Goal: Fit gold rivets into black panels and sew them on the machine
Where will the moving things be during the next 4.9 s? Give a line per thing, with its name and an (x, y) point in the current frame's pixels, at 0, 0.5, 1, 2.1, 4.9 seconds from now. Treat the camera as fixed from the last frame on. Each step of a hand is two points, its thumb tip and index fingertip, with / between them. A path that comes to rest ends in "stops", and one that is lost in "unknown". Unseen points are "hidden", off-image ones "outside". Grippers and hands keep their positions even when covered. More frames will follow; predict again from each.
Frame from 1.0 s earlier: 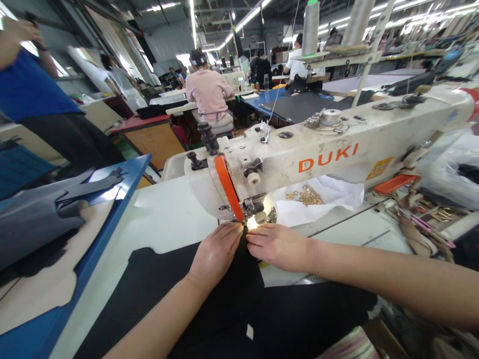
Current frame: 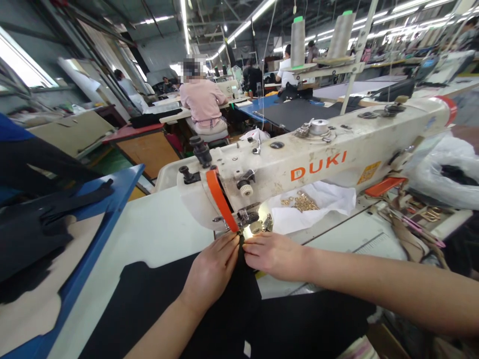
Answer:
black fabric panel: (221, 321) (221, 316) (218, 322) outside hidden
left hand: (237, 248)/(242, 239) (237, 245)/(241, 236) (238, 245)/(242, 237) (174, 310)/(168, 276) unknown
right hand: (249, 263)/(251, 263) (248, 258)/(250, 260) (248, 261)/(250, 260) (252, 300)/(243, 298) unknown

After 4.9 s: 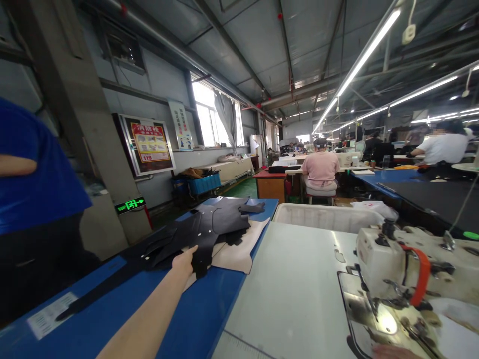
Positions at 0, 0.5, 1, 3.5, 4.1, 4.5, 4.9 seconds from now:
black fabric panel: hidden (226, 283) (284, 330) hidden hidden (377, 358) outside
small black strap tab: hidden hidden hidden hidden hidden (380, 325) (349, 312)

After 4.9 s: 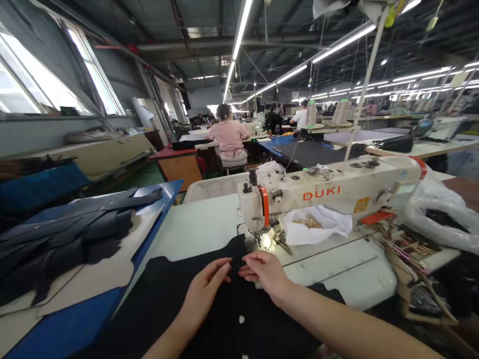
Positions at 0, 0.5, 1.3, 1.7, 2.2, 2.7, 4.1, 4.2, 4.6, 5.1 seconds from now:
small black strap tab: (237, 263) (232, 251) (237, 250) (237, 250) (243, 260) (245, 260) (241, 264) (241, 263) (241, 266) (244, 257)
small gold metal ring: hidden hidden (301, 217) (302, 224) (265, 256) (250, 257) (246, 262) (246, 263) (245, 265) (246, 260)
left hand: (230, 266)/(233, 261) (235, 249)/(234, 249) (239, 251)/(237, 250) (240, 252)/(237, 251) (245, 261)/(242, 264) (246, 262)/(243, 267) (246, 264)/(245, 263) (246, 264)/(244, 263) (244, 266)/(243, 261) (244, 262)/(244, 254)
right hand: (241, 255)/(244, 261) (280, 245)/(272, 243) (304, 216)/(301, 221) (301, 224)/(300, 224) (261, 257)/(268, 258) (250, 260)/(253, 259) (245, 261)/(247, 262) (245, 261)/(247, 263) (244, 264)/(248, 266) (250, 264)/(248, 266)

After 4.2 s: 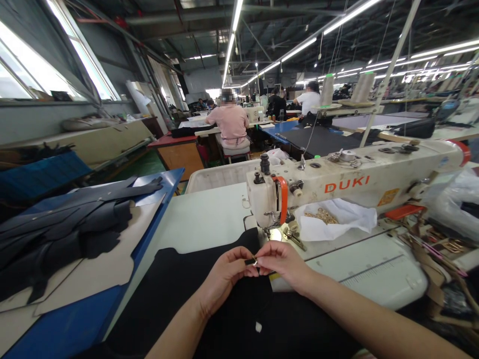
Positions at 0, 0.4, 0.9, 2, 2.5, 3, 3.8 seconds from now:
black fabric panel: (236, 323) (236, 323) (236, 323) (236, 323) (236, 323) (236, 323) outside
small black strap tab: (251, 262) (250, 265) (254, 255) (255, 257) (255, 259) (257, 263) (257, 251)
left hand: (256, 264)/(254, 261) (254, 266)/(252, 260) (254, 261)/(253, 252) (259, 263)/(255, 260) (258, 263)/(255, 262) (257, 267)/(254, 264) (255, 275)/(250, 244)

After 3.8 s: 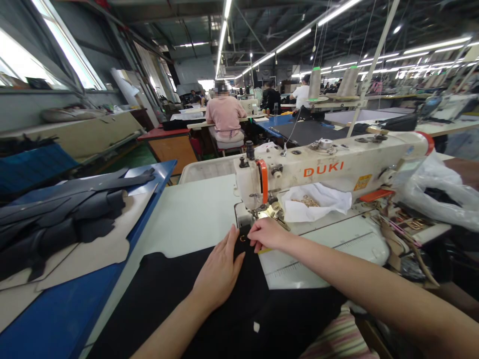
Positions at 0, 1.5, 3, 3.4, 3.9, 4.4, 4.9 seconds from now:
black fabric panel: (232, 319) (231, 305) (233, 298) stops
left hand: (242, 253)/(238, 226) (247, 237)/(251, 239) stops
right hand: (250, 238)/(250, 242) (257, 241)/(255, 242) (260, 269)/(252, 264) stops

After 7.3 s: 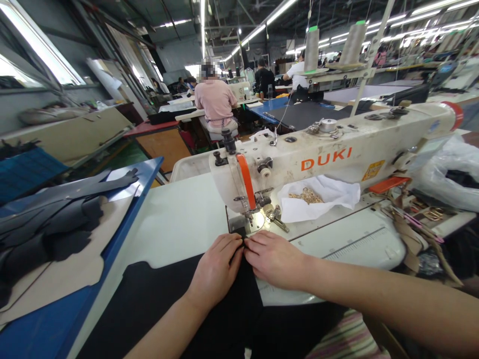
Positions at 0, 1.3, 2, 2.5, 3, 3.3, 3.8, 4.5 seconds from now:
black fabric panel: (223, 324) (231, 316) (234, 298) (234, 303) (232, 298) (233, 293) (237, 290) (237, 291)
small black strap tab: (244, 240) (250, 237) (253, 226) stops
left hand: (241, 248)/(247, 243) (248, 245)/(252, 238) (252, 233)/(255, 227) (251, 235)/(255, 229) (252, 228)/(254, 233) (251, 230)/(255, 231) stops
right hand: (248, 267)/(246, 256) (256, 261)/(256, 260) (258, 246)/(259, 246) (258, 249)/(259, 249) stops

